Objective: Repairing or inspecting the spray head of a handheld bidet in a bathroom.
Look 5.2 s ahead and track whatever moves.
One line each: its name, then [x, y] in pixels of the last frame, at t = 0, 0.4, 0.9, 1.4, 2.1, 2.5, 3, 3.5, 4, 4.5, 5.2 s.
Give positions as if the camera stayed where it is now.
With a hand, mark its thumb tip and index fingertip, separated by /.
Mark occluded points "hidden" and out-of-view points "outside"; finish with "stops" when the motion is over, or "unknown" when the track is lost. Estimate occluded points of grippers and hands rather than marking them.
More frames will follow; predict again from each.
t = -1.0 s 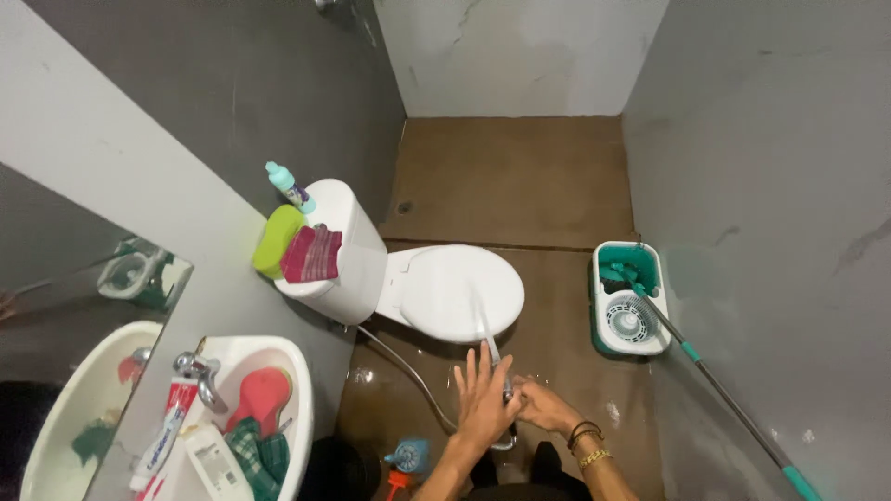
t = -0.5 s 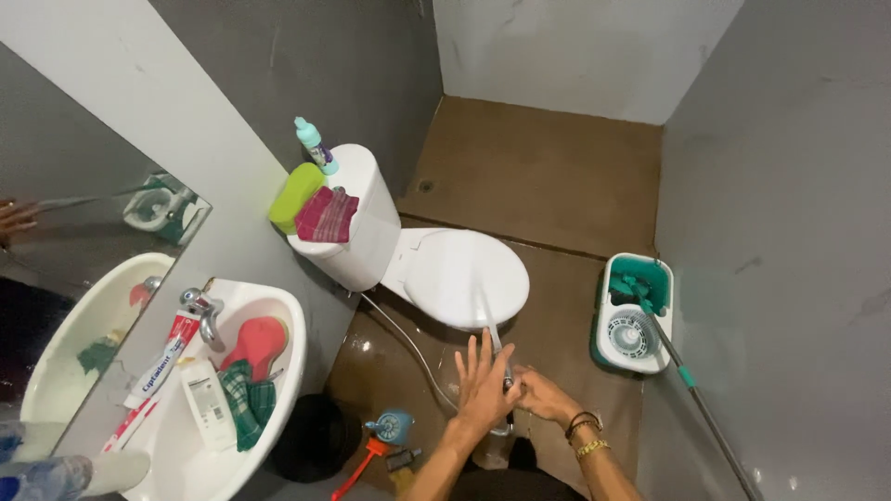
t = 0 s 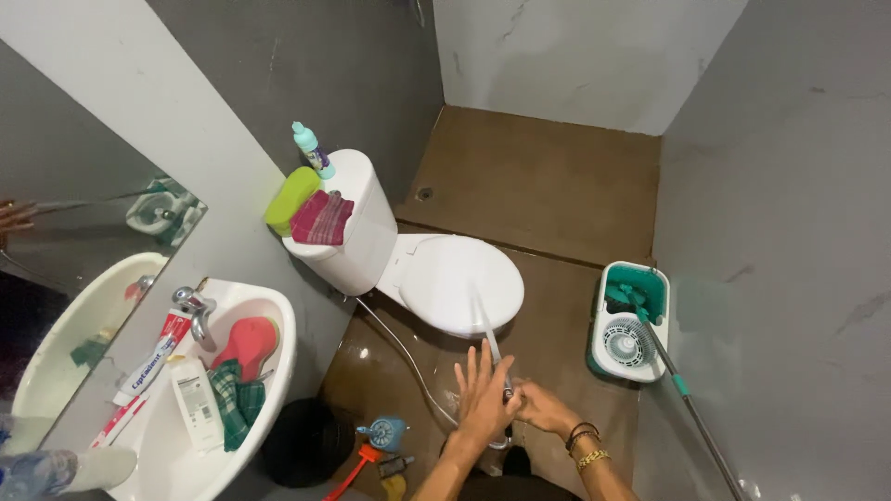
chrome handheld bidet sprayer with hose: [507, 391] [499, 392] [501, 399] [500, 401] [489, 401] [485, 402] [486, 401] [496, 396] [507, 388] stops
left hand: [517, 394]/[507, 357] [510, 396]/[500, 360] [512, 405]/[502, 364] [509, 406]/[502, 368] [498, 405]/[490, 369] [494, 409]/[486, 369] [494, 407]/[487, 368] [507, 399]/[495, 362] [517, 394]/[506, 357] [519, 391]/[506, 355] [521, 401]/[507, 357]
right hand: [503, 411]/[506, 395] [492, 415]/[506, 413] [502, 418]/[500, 406] [492, 423]/[508, 418] [490, 424]/[503, 422] [484, 426]/[499, 424] [486, 422]/[490, 414] [495, 418]/[507, 410] [505, 411]/[518, 407] [508, 411]/[521, 407] [504, 409]/[495, 391]

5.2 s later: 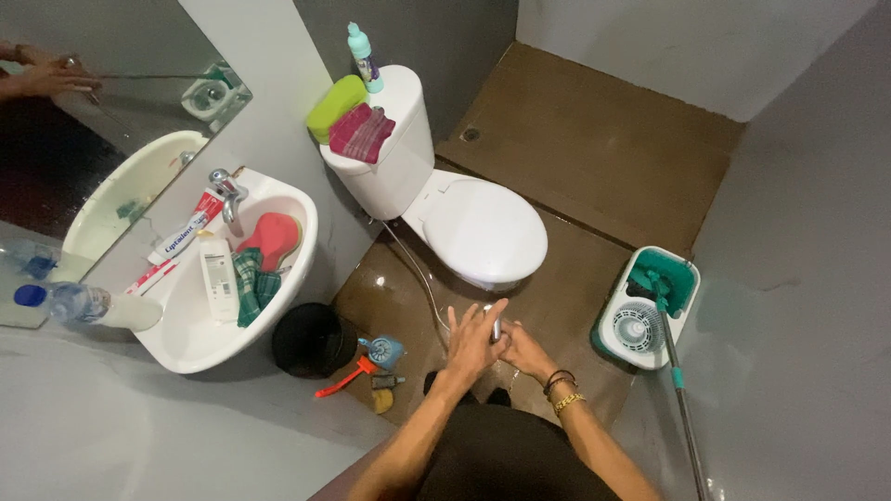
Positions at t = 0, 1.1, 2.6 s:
chrome handheld bidet sprayer with hose: [494, 326] [460, 300] [425, 252]
left hand: [507, 342]/[505, 299] [470, 313]/[462, 277] [440, 262]/[415, 229]
right hand: [490, 347]/[485, 329] [470, 334]/[467, 306] [437, 263]/[419, 242]

